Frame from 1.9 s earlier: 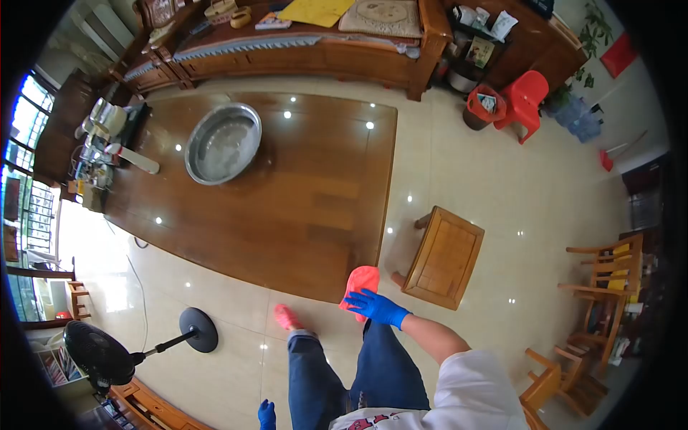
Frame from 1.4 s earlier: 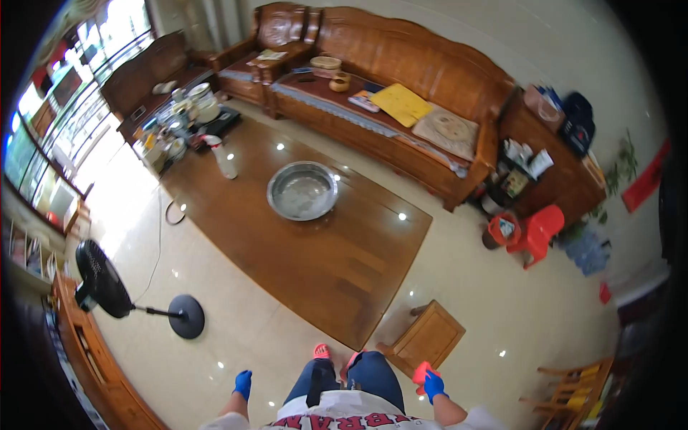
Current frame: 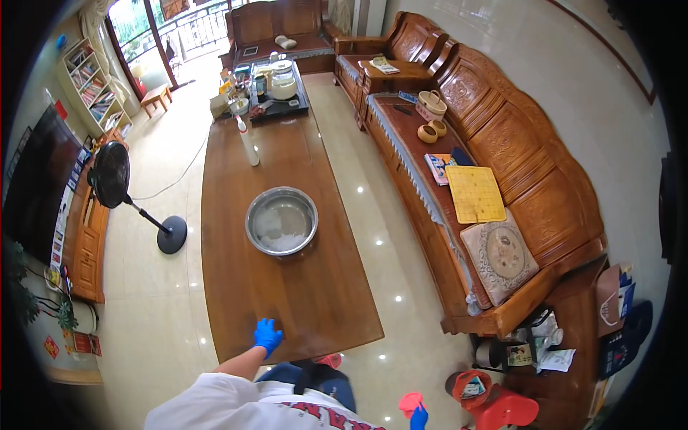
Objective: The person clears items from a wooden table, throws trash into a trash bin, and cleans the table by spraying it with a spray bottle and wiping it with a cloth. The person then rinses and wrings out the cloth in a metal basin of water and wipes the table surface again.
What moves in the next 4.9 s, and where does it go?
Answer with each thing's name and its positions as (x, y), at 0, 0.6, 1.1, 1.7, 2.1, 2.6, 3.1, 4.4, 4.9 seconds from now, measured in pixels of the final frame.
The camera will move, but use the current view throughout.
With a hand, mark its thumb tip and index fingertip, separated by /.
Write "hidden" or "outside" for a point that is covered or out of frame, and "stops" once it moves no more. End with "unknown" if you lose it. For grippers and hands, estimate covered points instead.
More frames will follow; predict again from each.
pink-red cleaning cloth: (411, 404) (426, 336) (435, 265) (305, 200) (285, 213) (276, 238) (276, 215) (282, 219) (287, 222)
left hand: (282, 332)/(272, 320) (363, 312)/(353, 306) (355, 308)/(346, 307) (298, 213)/(294, 210) (292, 221)/(276, 221) (290, 229)/(278, 233) (268, 227)/(270, 222) (273, 220)/(276, 219) (289, 226)/(278, 225)
right hand: (412, 399)/(414, 396) (462, 357)/(461, 355) (443, 264)/(437, 261) (313, 184)/(307, 186) (291, 197)/(281, 195) (291, 223)/(281, 225) (272, 214)/(270, 218) (273, 212)/(275, 214) (281, 219)/(275, 215)

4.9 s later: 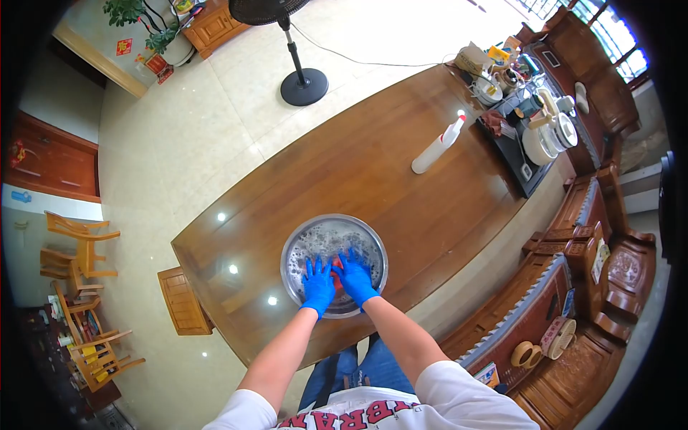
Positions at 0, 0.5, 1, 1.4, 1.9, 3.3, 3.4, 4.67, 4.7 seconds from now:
pink-red cleaning cloth: (337, 274) (324, 268) (325, 274) (326, 263) (332, 271) (326, 277) (326, 278) (322, 284) (323, 285)
left hand: (332, 278)/(329, 262) (307, 263)/(323, 259) (316, 263)/(334, 260) (323, 262)/(337, 262) (325, 279)/(310, 258) (326, 285)/(329, 277) (322, 281)/(332, 278) (335, 290)/(331, 292) (335, 288)/(331, 291)
right hand: (335, 266)/(341, 251) (318, 271)/(320, 269) (321, 262)/(327, 258) (323, 267)/(331, 254) (343, 263)/(351, 247) (329, 261)/(331, 256) (329, 256)/(329, 253) (318, 273)/(316, 270) (319, 274)/(317, 270)

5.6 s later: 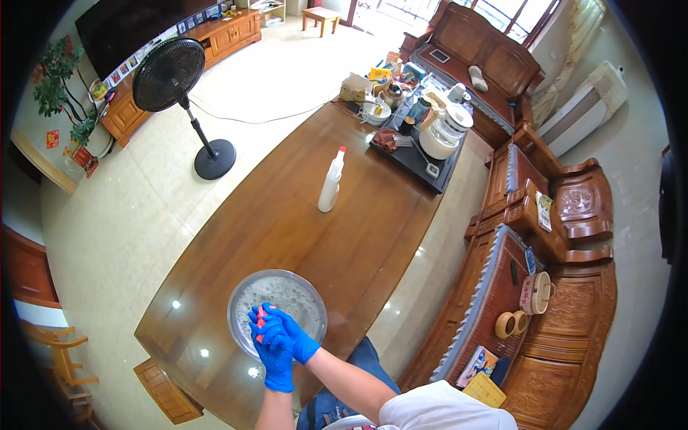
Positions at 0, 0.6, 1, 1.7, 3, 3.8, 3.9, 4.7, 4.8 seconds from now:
pink-red cleaning cloth: (260, 320) (274, 339) (278, 325) hidden (296, 358) (407, 238) (397, 235) (375, 209) (376, 248)
left hand: (254, 324)/(260, 321) (279, 327)/(277, 336) (292, 329)/(293, 334) (290, 328)/(287, 332) (268, 345)/(270, 333) (392, 277)/(378, 283) (379, 277)/(361, 279) (339, 202)/(315, 196) (342, 194)/(313, 187)
right hand: (271, 308)/(257, 305) (252, 310)/(257, 321) (252, 309)/(261, 317) (276, 298)/(280, 304) (339, 359)/(339, 348) (414, 236)/(412, 215) (399, 234)/(400, 215) (368, 214)/(366, 201) (374, 251)/(369, 238)

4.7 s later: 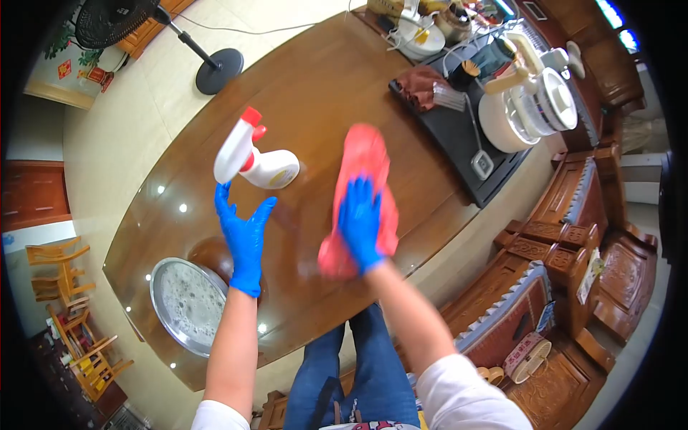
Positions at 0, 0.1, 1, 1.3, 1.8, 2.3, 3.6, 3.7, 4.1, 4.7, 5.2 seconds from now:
pink-red cleaning cloth: (360, 201) (334, 268) (347, 76) (349, 39) (374, 78) (360, 86) (376, 238) (380, 157) (232, 217) (341, 229) (338, 70)
white spray bottle with red nozzle: (258, 160) (258, 160) (259, 165) (261, 167) (261, 167) (262, 169) (202, 289) (207, 294) (216, 324) (216, 333) (219, 309)
left hand: (268, 200)/(228, 183) (274, 189)/(228, 168) (285, 165)/(260, 147) (285, 164)/(261, 151) (283, 166)/(260, 148) (281, 169)/(251, 151) (226, 270)/(208, 264) (230, 279)/(213, 273) (241, 307)/(221, 299) (245, 318)/(212, 303) (245, 292)/(227, 285)
right hand: (347, 206)/(349, 185) (330, 272)/(329, 250) (329, 74)/(339, 53) (325, 32)/(330, 14) (353, 85)/(368, 63) (346, 89)/(362, 71) (371, 230)/(369, 231) (372, 169)/(373, 137) (240, 231)/(225, 213) (357, 240)/(364, 212) (320, 57)/(322, 43)

